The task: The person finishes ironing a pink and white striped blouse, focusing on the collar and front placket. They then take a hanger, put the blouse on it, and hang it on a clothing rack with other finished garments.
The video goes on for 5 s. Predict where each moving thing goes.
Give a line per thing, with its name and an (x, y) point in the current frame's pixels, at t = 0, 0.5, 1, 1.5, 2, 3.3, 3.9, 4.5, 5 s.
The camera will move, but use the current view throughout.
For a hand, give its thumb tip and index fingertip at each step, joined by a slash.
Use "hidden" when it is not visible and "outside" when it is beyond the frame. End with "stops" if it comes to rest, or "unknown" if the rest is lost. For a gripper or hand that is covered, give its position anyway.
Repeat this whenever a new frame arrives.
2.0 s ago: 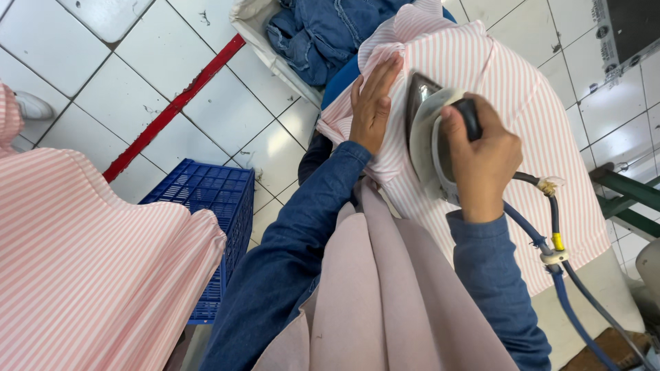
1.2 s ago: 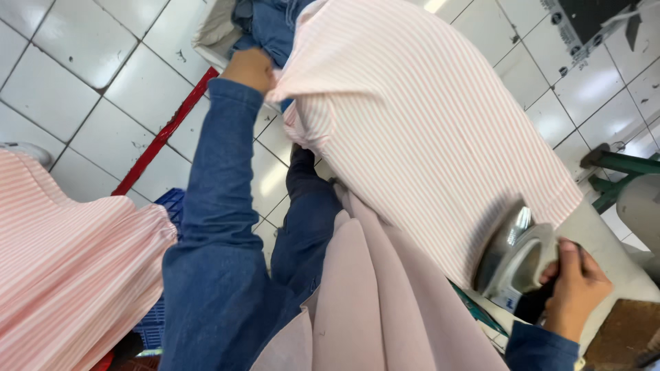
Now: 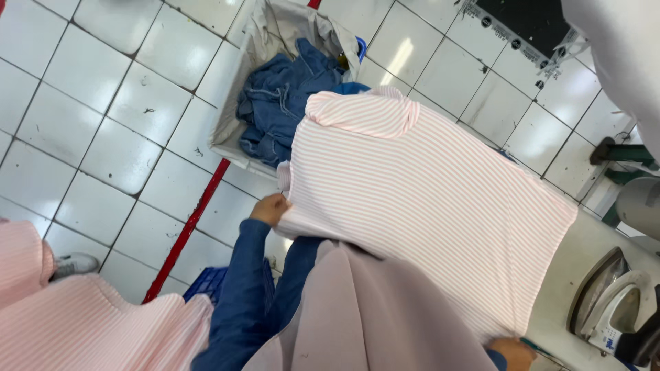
pink and white striped blouse: (423, 201) (454, 206) (445, 200) (408, 189) (387, 183) (362, 169) (414, 138) (423, 166) (418, 183)
steam iron with black handle: (617, 307) (617, 307) (524, 236) (450, 161) (424, 163) (406, 168) (383, 174) (421, 213) (588, 241)
left hand: (286, 199)/(289, 201) (405, 140)/(407, 125) (382, 120)/(407, 100) (393, 135)/(386, 135) (357, 121)/(352, 112) (329, 85)/(351, 92) (337, 94)/(352, 96) (339, 101)/(353, 100) (284, 132)/(282, 128)
right hand: (539, 342)/(537, 343) (600, 247)/(645, 238) (545, 234)/(552, 231) (441, 150)/(458, 143) (410, 148)/(425, 141) (387, 143)/(403, 141) (359, 147)/(379, 140) (395, 212)/(409, 198) (629, 214)/(623, 237)

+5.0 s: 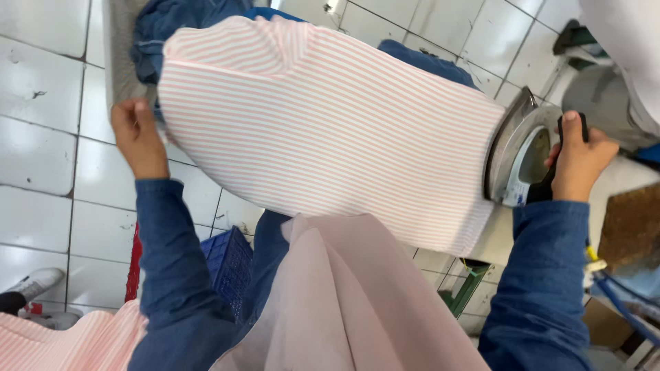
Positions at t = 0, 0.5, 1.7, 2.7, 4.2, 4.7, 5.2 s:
pink and white striped blouse: (335, 134) (343, 136) (332, 141) (313, 121) (309, 107) (313, 109) (296, 121)
steam iron with black handle: (531, 155) (571, 217) hidden (574, 211) (314, 205) (327, 204) (341, 85)
left hand: (143, 113)/(142, 108) (205, 178)/(192, 205) (181, 122)/(171, 93) (429, 258)/(432, 236) (168, 164)/(186, 119) (140, 118)/(172, 74) (146, 116)/(174, 75)
right hand: (564, 121)/(559, 149) (567, 203)/(605, 196) (447, 196)/(468, 191) (595, 193)/(619, 194) (299, 244)/(308, 213) (315, 224)/(325, 198) (348, 29)/(370, 42)

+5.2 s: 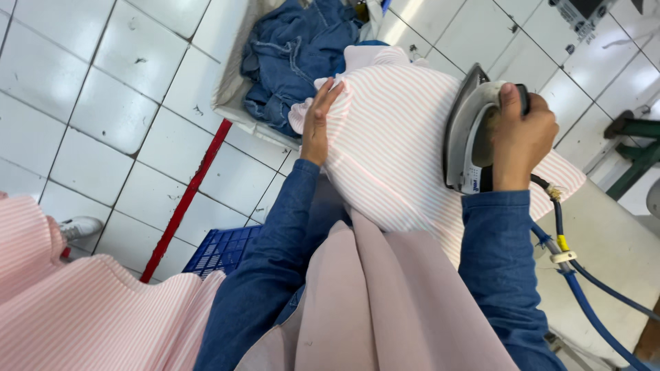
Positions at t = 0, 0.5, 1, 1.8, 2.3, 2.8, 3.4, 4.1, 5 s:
pink and white striped blouse: (412, 149) (430, 153) (430, 153) (435, 187) (453, 175) (455, 185) (466, 159) stops
steam iron with black handle: (480, 134) (595, 204) (561, 283) (622, 283) (622, 283) (634, 290) (432, 199) (474, 238) (492, 212)
left hand: (316, 118)/(342, 89) (466, 286)/(490, 259) (447, 293)/(473, 284) (298, 210)/(289, 211) (344, 124)/(342, 102) (445, 136)/(455, 127) (372, 133)/(380, 105) (367, 125)/(375, 97) (527, 149)/(555, 130)
right hand: (510, 93)/(519, 106) (656, 181)/(634, 207) (538, 298)/(544, 276) (486, 305)/(505, 314) (562, 218)/(598, 207) outside (421, 201)/(442, 195) (480, 243)/(494, 240) (503, 203)/(505, 214)

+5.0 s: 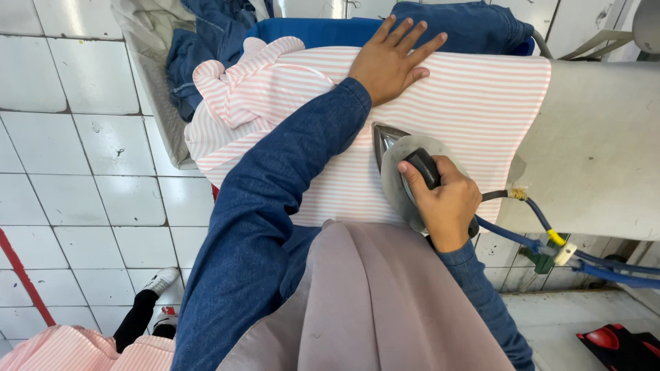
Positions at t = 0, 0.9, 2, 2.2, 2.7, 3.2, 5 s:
pink and white striped blouse: (376, 118) (376, 118) (381, 140) (411, 136) (360, 142) (114, 277) outside
steam iron with black handle: (415, 175) (492, 185) (633, 167) (633, 167) hidden hidden hidden
left hand: (433, 76)/(451, 40) (529, 121)/(561, 90) (242, 235)/(234, 225) (263, 234)/(270, 231) (230, 151)/(223, 137) outside outside
right hand: (404, 172)/(425, 174) (499, 175)/(515, 182) (515, 165)/(536, 164) (567, 205)/(586, 199) (250, 80)/(244, 70) outside outside

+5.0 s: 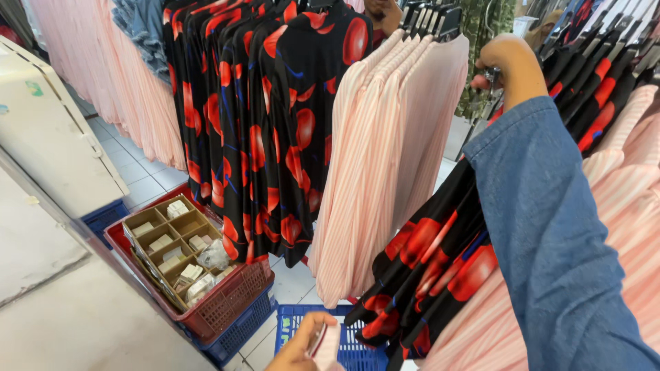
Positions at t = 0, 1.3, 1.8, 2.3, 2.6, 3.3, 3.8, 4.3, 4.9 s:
pink and white striped blouse: (328, 348) outside outside outside outside outside outside outside outside
left hand: outside/(333, 331) outside unknown
right hand: (477, 68)/(487, 75) outside unknown

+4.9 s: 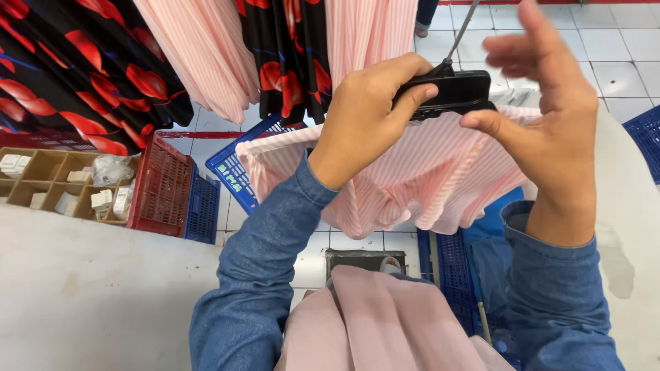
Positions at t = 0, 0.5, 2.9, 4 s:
pink and white striped blouse: (412, 175) (408, 149) (324, 205) (261, 189)
black hanger with metal hook: (445, 93) (435, 59) (254, 179) (225, 148)
left hand: (434, 91)/(425, 93) (417, 60)/(415, 54) (246, 184)/(238, 173) (217, 157)/(214, 156)

